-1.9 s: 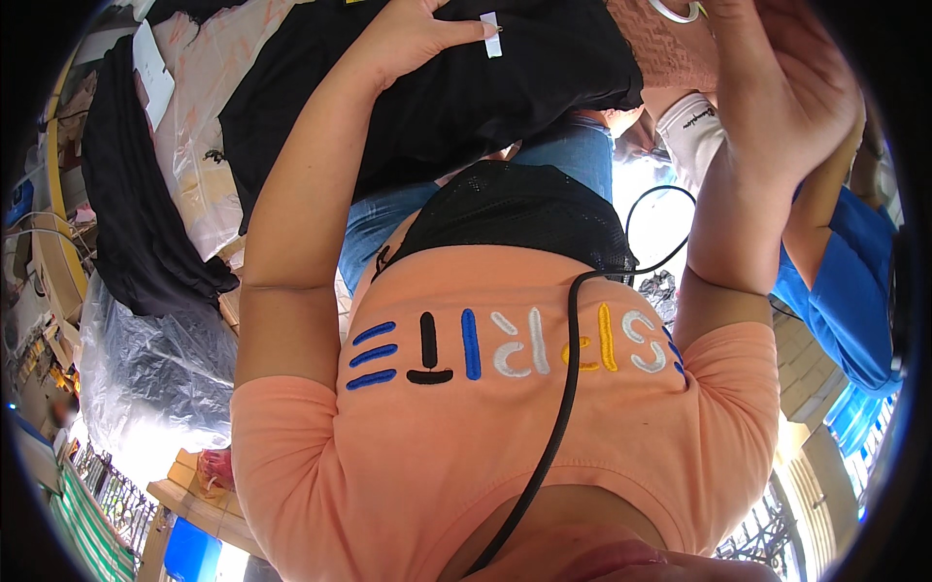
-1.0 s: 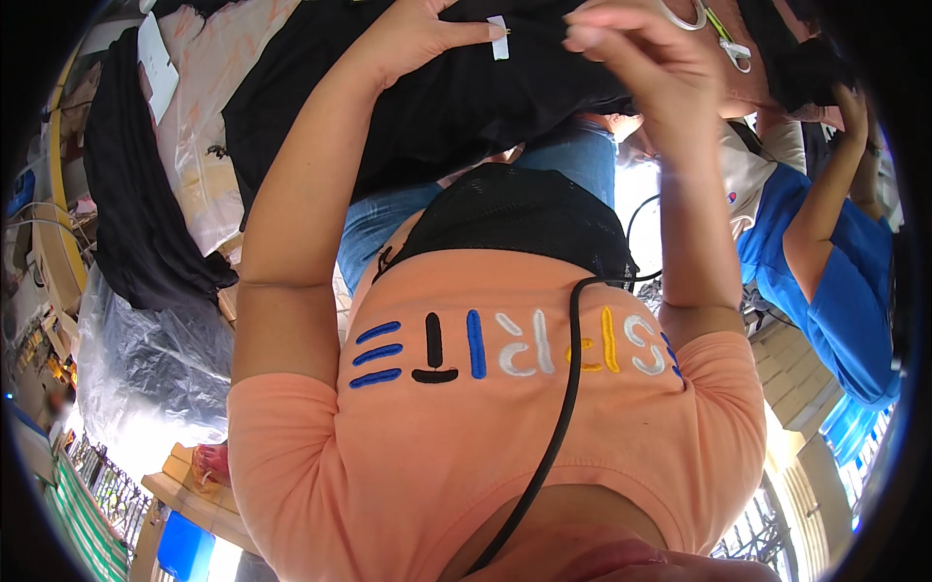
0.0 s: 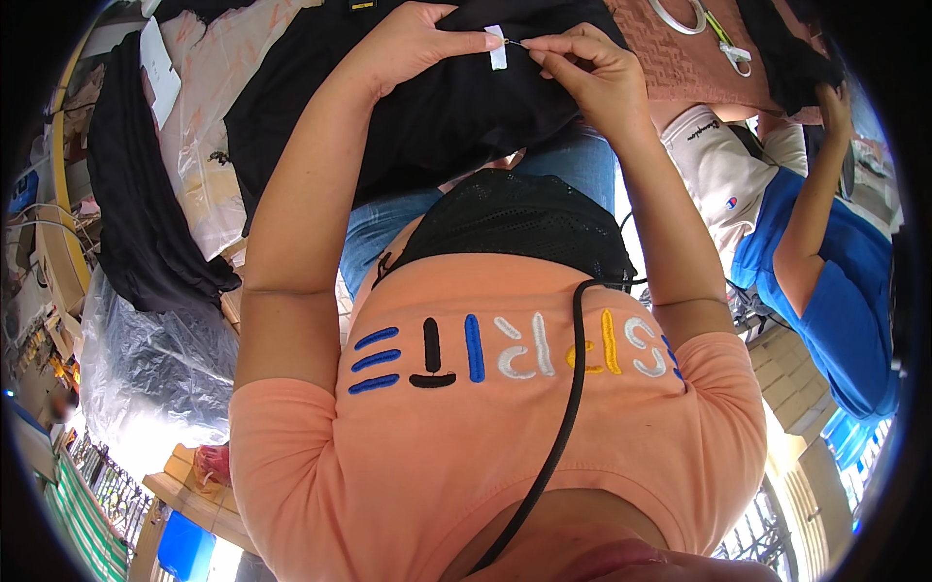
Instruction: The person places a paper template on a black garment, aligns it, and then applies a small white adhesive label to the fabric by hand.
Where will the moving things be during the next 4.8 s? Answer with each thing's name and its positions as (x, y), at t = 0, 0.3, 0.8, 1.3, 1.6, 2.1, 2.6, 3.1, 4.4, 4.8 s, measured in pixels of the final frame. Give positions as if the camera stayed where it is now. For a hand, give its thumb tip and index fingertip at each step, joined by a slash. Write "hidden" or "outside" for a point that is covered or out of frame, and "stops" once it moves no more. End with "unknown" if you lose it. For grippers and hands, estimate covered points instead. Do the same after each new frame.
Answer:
right hand: (539, 57)/(527, 43) (535, 52)/(525, 41) (511, 42)/(512, 32) (514, 27)/(511, 21) (508, 23)/(507, 20) outside unknown

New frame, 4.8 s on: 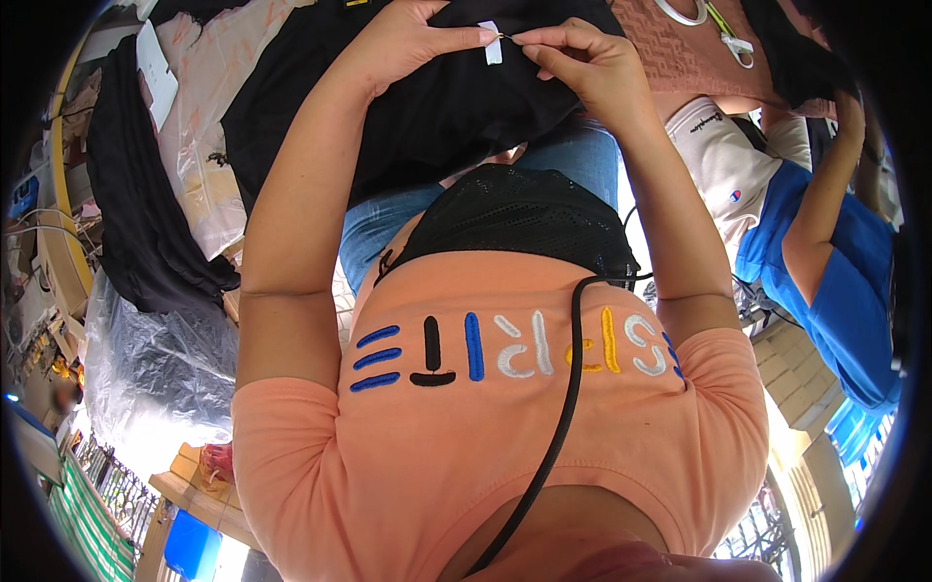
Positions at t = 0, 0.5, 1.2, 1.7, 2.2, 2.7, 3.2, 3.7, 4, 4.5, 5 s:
black garment: (437, 105) (438, 109) (449, 107) (448, 109) (441, 108) (435, 106) (436, 104) (438, 104) (445, 102) (444, 103) (461, 105)
small white label: (491, 42) (489, 40) (501, 46) (494, 45) (491, 44) (488, 43) (491, 41) (490, 43) (496, 44) (498, 49) (519, 61)
small thread snips: hidden hidden hidden hidden hidden (508, 24) (505, 37) (536, 54) hidden hidden hidden
left hand: (488, 36)/(484, 36) (484, 36)/(470, 13) (496, 34)/(486, 2) (485, 35)/(475, 8) unknown
right hand: (532, 54)/(521, 38) (522, 39)/(534, 30) outside/(524, 8) (499, 6)/(505, 17) outside (547, 11)/(538, 2) (528, 42)/(526, 37) (560, 41)/(556, 37) outside unknown

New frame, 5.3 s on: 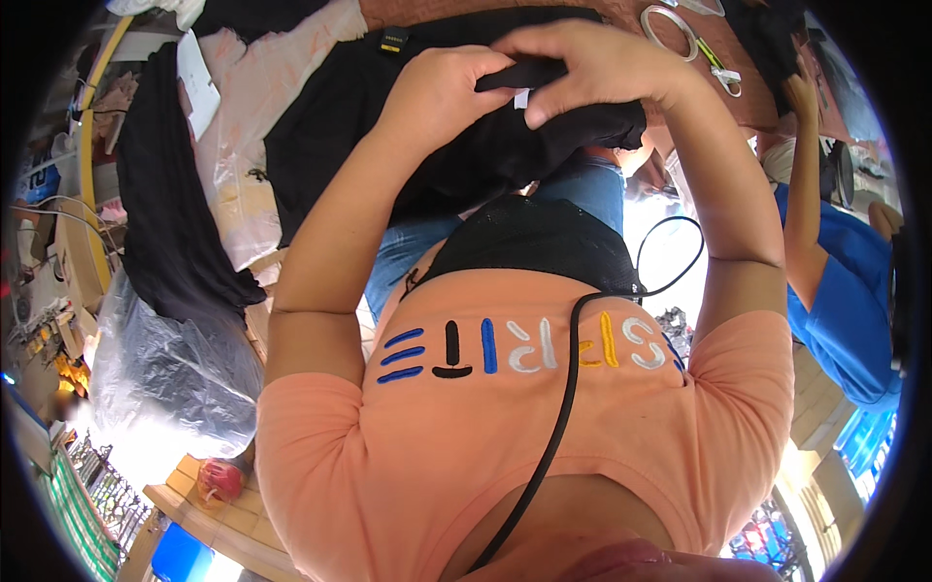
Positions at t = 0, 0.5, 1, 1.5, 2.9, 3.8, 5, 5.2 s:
black garment: (478, 143) (467, 1) (461, 19) (480, 100) (482, 111) (492, 113) (450, 90) (451, 90)

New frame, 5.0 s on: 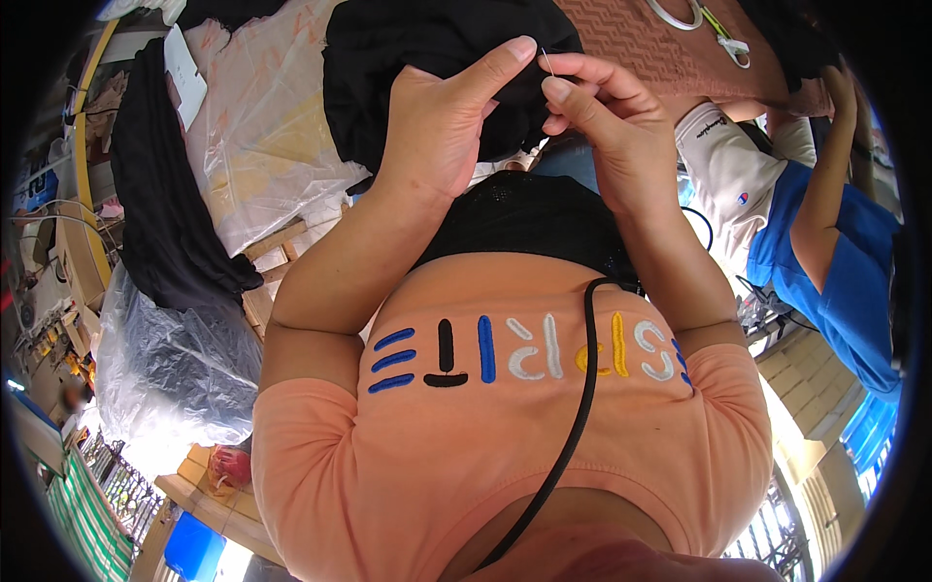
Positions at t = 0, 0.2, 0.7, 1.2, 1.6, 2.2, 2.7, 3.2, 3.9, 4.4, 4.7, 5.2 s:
black garment: (434, 55) (436, 55) (435, 57) (437, 57) (438, 57) (439, 61) (440, 50) (428, 42) (437, 45) (465, 82) (477, 76) (476, 92)
sewing needle: (548, 63) (549, 63) (547, 62) (548, 63) (547, 64) (543, 68) (530, 46) (525, 41) (518, 46) (481, 7) outside outside
left hand: (516, 52)/(511, 65) (509, 56)/(513, 60) (526, 56)/(510, 78) (516, 53)/(511, 70) (524, 56)/(521, 64) (525, 55)/(525, 75) (520, 30)/(521, 57) (525, 26)/(514, 52) (527, 36)/(511, 29) outside outside outside/(491, 14)
right hand: (549, 97)/(538, 64) (551, 96)/(541, 63) (552, 95)/(543, 62) (553, 94)/(541, 64) (553, 93)/(543, 67) (546, 89)/(541, 67) (557, 76)/(573, 48) (562, 27)/(558, 18) (546, 2)/outside (555, 34)/(551, 24) (561, 193)/(551, 167) (497, 33)/outside

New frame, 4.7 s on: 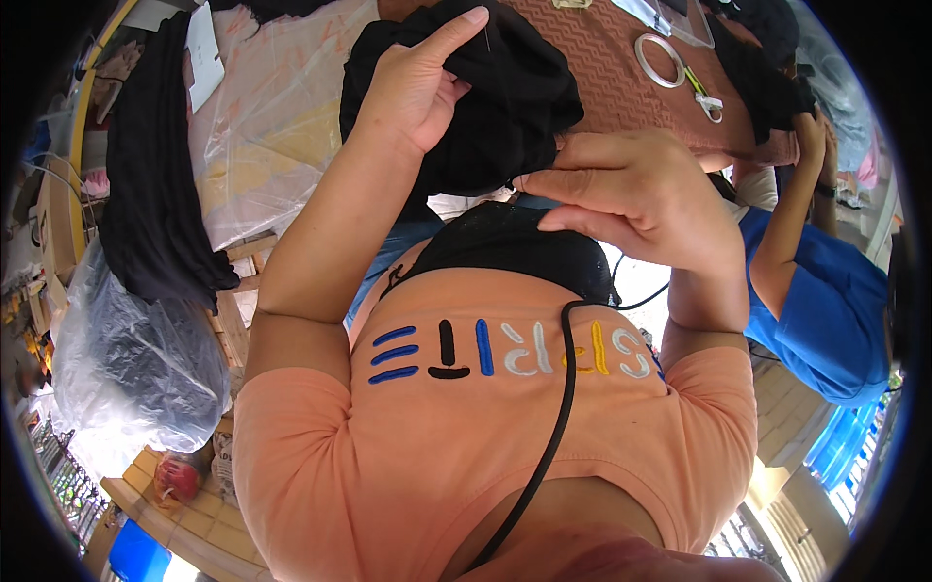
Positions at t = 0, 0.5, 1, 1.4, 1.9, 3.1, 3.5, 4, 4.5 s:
black garment: (488, 109) (484, 123) (485, 124) (492, 121) (493, 121) (461, 102) (476, 125) (553, 143) (533, 207)
sewing needle: (488, 32) (522, 33) (520, 33) (546, 56) hidden hidden hidden hidden hidden
left hand: (474, 15)/(480, 9) (509, 44)/(505, 57) (520, 50)/(512, 60) (536, 78)/(528, 66) (533, 82)/(525, 81) (420, 96)/(413, 95) (518, 65)/(507, 56) unknown
right hand: (552, 215)/(547, 192) (513, 74)/(531, 27) (526, 63)/(531, 29) (559, 34)/(557, 39) outside (604, 74)/(611, 48) (613, 17)/(599, 19) unknown

